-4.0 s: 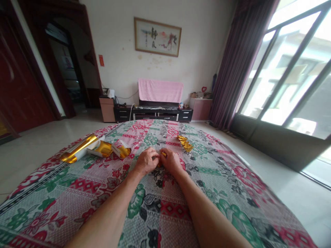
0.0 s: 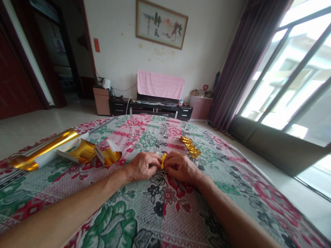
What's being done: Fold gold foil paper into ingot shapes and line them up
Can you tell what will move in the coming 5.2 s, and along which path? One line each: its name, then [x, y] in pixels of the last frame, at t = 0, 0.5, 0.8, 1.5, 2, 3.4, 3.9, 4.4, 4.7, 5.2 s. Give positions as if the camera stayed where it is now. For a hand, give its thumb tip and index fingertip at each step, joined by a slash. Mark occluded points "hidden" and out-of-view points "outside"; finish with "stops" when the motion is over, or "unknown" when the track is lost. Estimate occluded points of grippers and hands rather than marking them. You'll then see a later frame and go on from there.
left hand: [155, 166]/[162, 171] [154, 167]/[161, 171] [153, 167]/[159, 172] [153, 167]/[158, 171] [153, 167]/[161, 171] [154, 168]/[161, 171] [154, 167]/[161, 172] [154, 168]/[161, 172] [155, 168]/[162, 170] [156, 162]/[159, 163]
right hand: [169, 168]/[164, 171] [166, 162]/[165, 166] [165, 161]/[163, 165] [165, 161]/[163, 164] [165, 162]/[162, 165] [164, 161]/[162, 164] [166, 161]/[162, 163] [171, 161]/[163, 161] [168, 158]/[161, 153] [168, 158]/[164, 153]

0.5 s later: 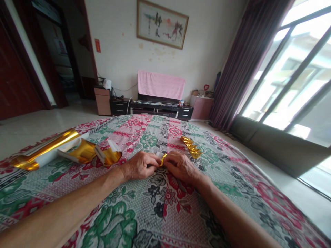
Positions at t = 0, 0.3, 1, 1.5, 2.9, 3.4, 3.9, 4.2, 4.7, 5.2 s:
left hand: [154, 167]/[161, 171] [154, 167]/[159, 172] [154, 167]/[159, 171] [154, 167]/[162, 171] [154, 168]/[162, 171] [155, 167]/[161, 172] [154, 168]/[161, 172] [155, 168]/[162, 170] [156, 161]/[159, 163] [156, 162]/[159, 163]
right hand: [167, 162]/[165, 166] [166, 161]/[164, 165] [166, 161]/[163, 164] [166, 162]/[163, 164] [165, 161]/[162, 164] [166, 161]/[162, 163] [171, 161]/[163, 161] [169, 158]/[161, 153] [168, 158]/[165, 153] [168, 158]/[164, 153]

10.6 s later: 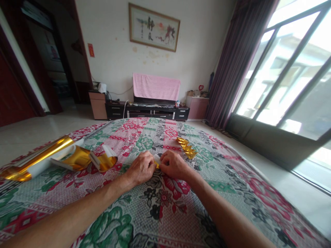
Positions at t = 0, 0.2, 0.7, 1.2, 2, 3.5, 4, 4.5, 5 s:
left hand: [154, 162]/[152, 168] [153, 163]/[152, 168] [153, 164]/[151, 167] [153, 164]/[151, 168] [152, 164]/[157, 165] [147, 164]/[155, 161] [155, 166]/[159, 165] [155, 165]/[160, 166] [154, 169]/[160, 171]
right hand: [164, 165]/[163, 170] [164, 165]/[164, 170] [165, 165]/[164, 169] [166, 165]/[160, 168] [161, 165]/[158, 168] [162, 164]/[158, 166] [163, 164]/[156, 156] [162, 166]/[156, 162] [163, 166]/[154, 162]

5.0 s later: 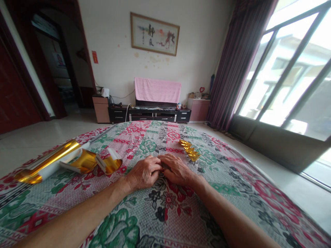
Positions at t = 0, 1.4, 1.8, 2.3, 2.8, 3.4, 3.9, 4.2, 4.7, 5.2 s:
right hand: [166, 169]/[157, 164] [171, 175]/[165, 171] [167, 173]/[163, 176] [168, 172]/[167, 175] stops

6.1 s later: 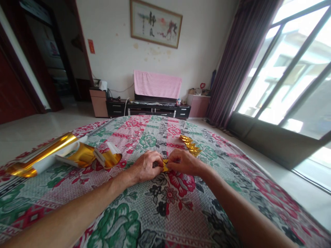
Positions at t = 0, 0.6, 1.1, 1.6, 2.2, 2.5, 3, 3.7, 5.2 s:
left hand: [162, 167]/[164, 168] [161, 167]/[164, 167] [161, 167]/[163, 167] [157, 164]/[163, 167] [162, 168]/[162, 167] [158, 164]/[162, 159] [153, 161]/[155, 163] [162, 169]/[163, 168] [163, 163]/[159, 170]
right hand: [171, 164]/[172, 168] [166, 168]/[171, 171] [167, 170]/[170, 170] [170, 161]/[165, 163] [174, 166]/[164, 167] [174, 167]/[165, 165] [175, 170]/[166, 168] [172, 171]/[164, 165] [172, 165]/[167, 167]

